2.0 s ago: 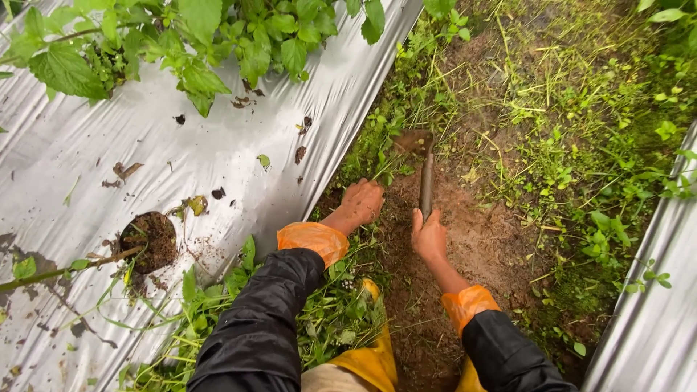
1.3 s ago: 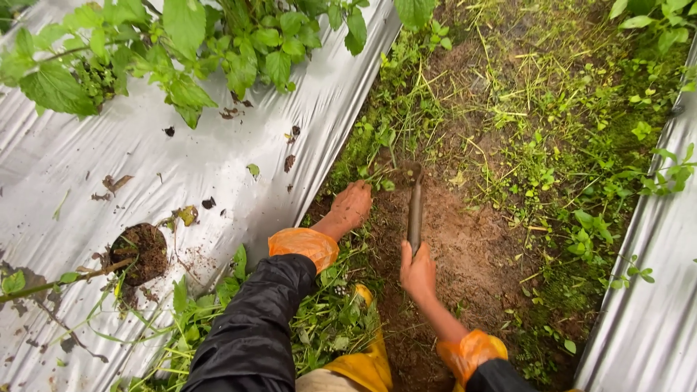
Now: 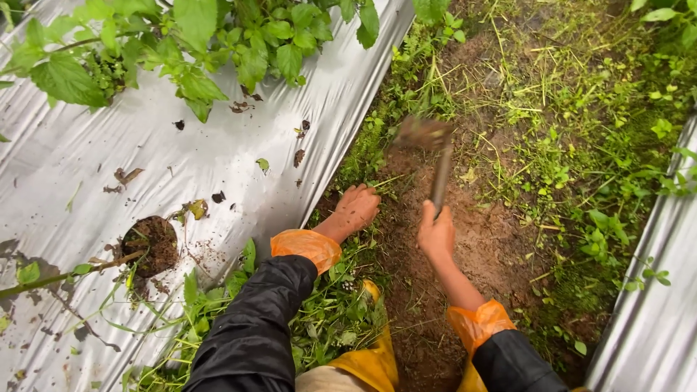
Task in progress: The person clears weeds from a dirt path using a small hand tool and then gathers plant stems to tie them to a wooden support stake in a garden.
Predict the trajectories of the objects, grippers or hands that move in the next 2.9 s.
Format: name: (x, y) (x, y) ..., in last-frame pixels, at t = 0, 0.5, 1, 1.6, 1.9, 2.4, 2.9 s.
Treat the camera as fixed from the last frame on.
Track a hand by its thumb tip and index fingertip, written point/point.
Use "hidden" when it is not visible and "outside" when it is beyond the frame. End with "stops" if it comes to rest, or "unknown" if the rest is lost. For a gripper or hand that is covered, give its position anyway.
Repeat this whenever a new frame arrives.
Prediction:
small hand hoe: (442, 163) (409, 205) (409, 227) (425, 191) (409, 221) (414, 231) (410, 224)
left hand: (378, 199)/(371, 200) (383, 196)/(379, 187) (362, 211)/(361, 218) (362, 194)/(359, 211) (359, 187)/(355, 208) (358, 202)/(360, 215) (377, 201)/(364, 209)
right hand: (425, 203)/(423, 217) (398, 249)/(403, 259) (400, 269)/(400, 276) (410, 224)/(408, 238) (395, 261)/(401, 271) (404, 279)/(408, 284) (402, 276)/(409, 280)

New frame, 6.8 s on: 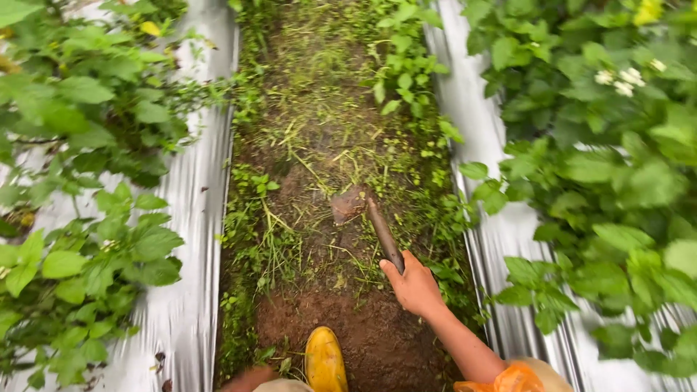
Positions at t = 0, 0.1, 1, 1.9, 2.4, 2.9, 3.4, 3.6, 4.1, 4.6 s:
small hand hoe: (372, 218) (389, 227) (452, 382) (460, 386) stops
left hand: (268, 391)/(281, 380) (279, 338)/(293, 330) (511, 317)/(508, 311) outside outside outside outside outside outside outside
right hand: (387, 261)/(393, 270) (393, 273)/(414, 261) outside/(451, 382) outside outside outside outside outside outside outside

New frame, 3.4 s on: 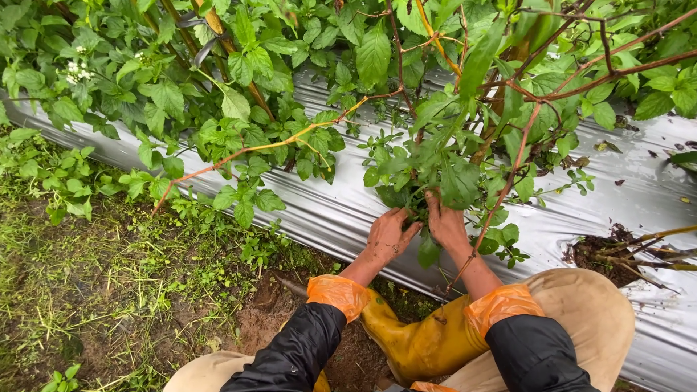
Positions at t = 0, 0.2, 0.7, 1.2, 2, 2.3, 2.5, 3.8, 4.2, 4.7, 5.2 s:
bunch of dry reddish-brown stems: (457, 107) (457, 107) (457, 107) (457, 107) (457, 107) (457, 107) (457, 107) (434, 114) (445, 96) (444, 113) (459, 71)
tall green narrow-leaved weed: (457, 114) (459, 110) (472, 105) (474, 104) (495, 88) (477, 100) (450, 120) (355, 123) (385, 117) (381, 118) (380, 70)
left hand: (417, 223)/(412, 217) (418, 224)/(411, 220) (417, 227)/(411, 220) (420, 235)/(413, 223) (415, 226)/(411, 215) (394, 231)/(390, 219) (383, 213)/(378, 208) (365, 205)/(351, 187) (375, 207)/(360, 189) (374, 187)/(359, 174) (445, 103)/(432, 77)
right hand: (428, 194)/(435, 183) (428, 190)/(434, 191) (432, 195)/(423, 207) (427, 200)/(425, 214) (460, 128)/(464, 125) (424, 166)/(416, 184) (407, 183)/(404, 201) (424, 159)/(407, 174) (429, 154)/(418, 191) (406, 190)/(400, 200) (436, 176)/(428, 171)

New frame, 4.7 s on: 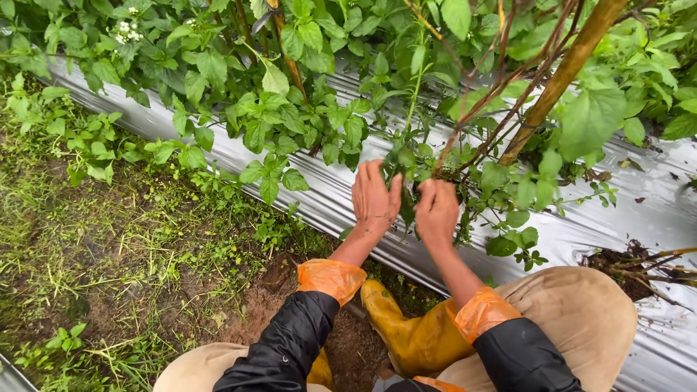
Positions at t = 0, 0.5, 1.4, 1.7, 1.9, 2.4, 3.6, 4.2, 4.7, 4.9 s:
bunch of dry reddish-brown stems: (474, 111) (496, 69) (482, 41) (478, 46) (486, 30) (462, 42) (459, 91) (467, 65) (443, 58) (445, 68)
tall green narrow-leaved weed: (413, 109) (431, 85) stops
left hand: (397, 176)/(384, 163) (485, 95)/(473, 70) (472, 92)/(470, 90) (480, 94)/(475, 89) (492, 77)/(487, 73) (478, 76)/(474, 73) (446, 140)/(455, 135) (443, 123)/(450, 107) (454, 105)/(459, 107) (456, 121)/(457, 120)
right hand: (430, 182)/(421, 192) (463, 170)/(454, 165) (490, 131)/(492, 123) (474, 131)/(473, 117) (479, 143)/(480, 134) (485, 148)/(480, 139) (484, 153)/(463, 150) (478, 149)/(463, 151) (464, 147)/(465, 137) (463, 144)/(463, 137)

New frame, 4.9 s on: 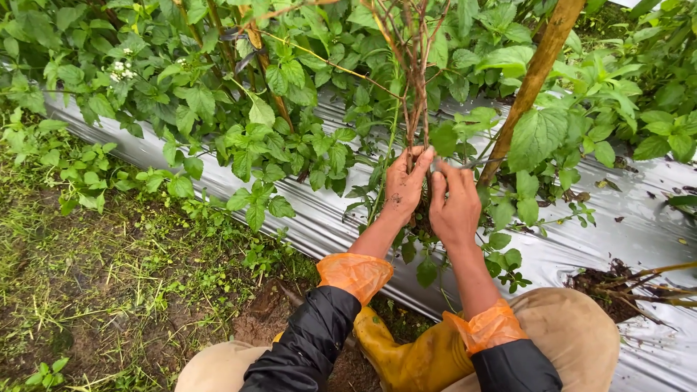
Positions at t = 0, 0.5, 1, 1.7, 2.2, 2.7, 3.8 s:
bunch of dry reddish-brown stems: (416, 103) (388, 91) (386, 92) (363, 90) (376, 131) (319, 152) (372, 222)
left hand: (430, 151)/(433, 150) (416, 130)/(422, 131) (415, 127)/(420, 134) (389, 117)/(389, 126) (394, 172)/(400, 180) (344, 170)/(330, 174) (370, 247)/(364, 247)
right hand: (438, 173)/(438, 166) (456, 190)/(448, 203) (458, 194)/(455, 216) (437, 197)/(444, 199) (387, 214)/(396, 187) (342, 263)/(344, 252) (370, 216)/(369, 216)

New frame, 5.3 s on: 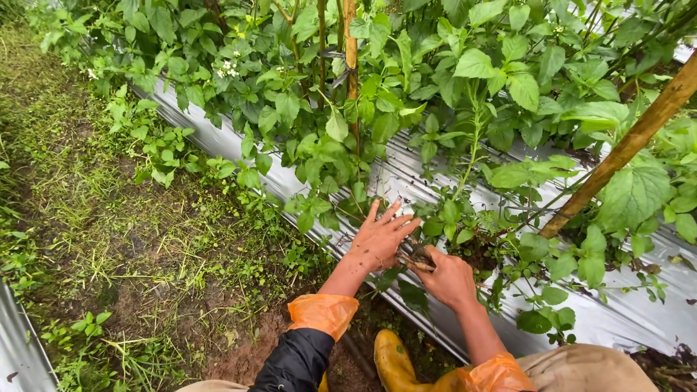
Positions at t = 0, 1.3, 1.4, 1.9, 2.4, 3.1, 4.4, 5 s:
bunch of dry reddish-brown stems: (414, 258) (424, 236) (430, 236) (434, 249) (420, 260) (418, 270) (404, 266) (404, 263)
left hand: (396, 252)/(420, 221) (441, 246)/(432, 235) (443, 241)/(434, 225) (462, 258)/(464, 239) (434, 279)/(443, 255) (435, 284)/(448, 274) (426, 285)/(434, 260) (424, 284)/(432, 257)
right hand: (412, 267)/(426, 246) (419, 260)/(428, 244) (428, 267)/(443, 251) (459, 278)/(475, 284) (464, 275)/(480, 281) (476, 271)/(469, 287) (447, 257)/(465, 254) (449, 256)/(461, 253)

